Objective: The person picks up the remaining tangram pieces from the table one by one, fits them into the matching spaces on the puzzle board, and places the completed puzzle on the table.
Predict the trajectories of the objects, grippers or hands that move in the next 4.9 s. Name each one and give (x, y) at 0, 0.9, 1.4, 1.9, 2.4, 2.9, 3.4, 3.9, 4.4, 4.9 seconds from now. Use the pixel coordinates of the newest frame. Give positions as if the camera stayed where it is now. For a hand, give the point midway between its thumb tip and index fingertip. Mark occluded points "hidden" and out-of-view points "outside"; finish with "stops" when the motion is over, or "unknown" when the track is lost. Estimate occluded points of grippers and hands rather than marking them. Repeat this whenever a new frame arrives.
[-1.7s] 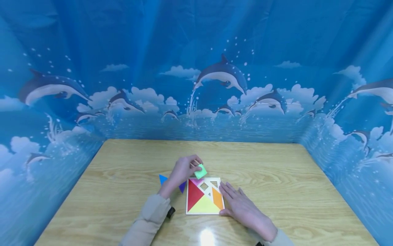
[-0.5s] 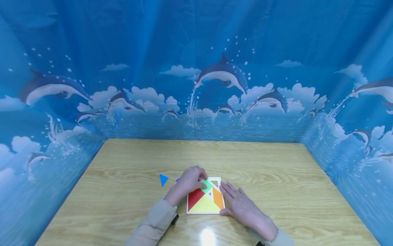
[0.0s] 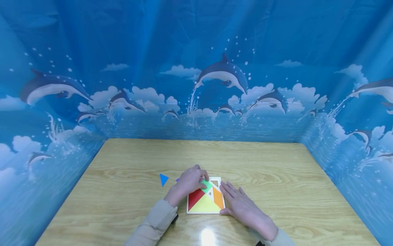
small blue triangle tangram piece: (163, 179) (164, 179) (165, 180) (165, 179) (167, 177) (175, 180) (196, 183) (208, 189) (211, 193) (211, 195)
left hand: (207, 184) (175, 166) (165, 180) (164, 180) (171, 173) (178, 176) (198, 178) (210, 187) (213, 191) (213, 187)

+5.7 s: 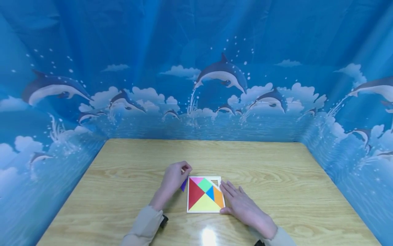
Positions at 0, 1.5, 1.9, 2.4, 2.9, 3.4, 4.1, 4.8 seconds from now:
purple triangle tangram piece: (184, 183) (183, 174) (193, 170) (208, 171) (214, 176) (216, 181) stops
left hand: (190, 171) (184, 170) (192, 167) (207, 169) (214, 173) (215, 177) (217, 180) (206, 169)

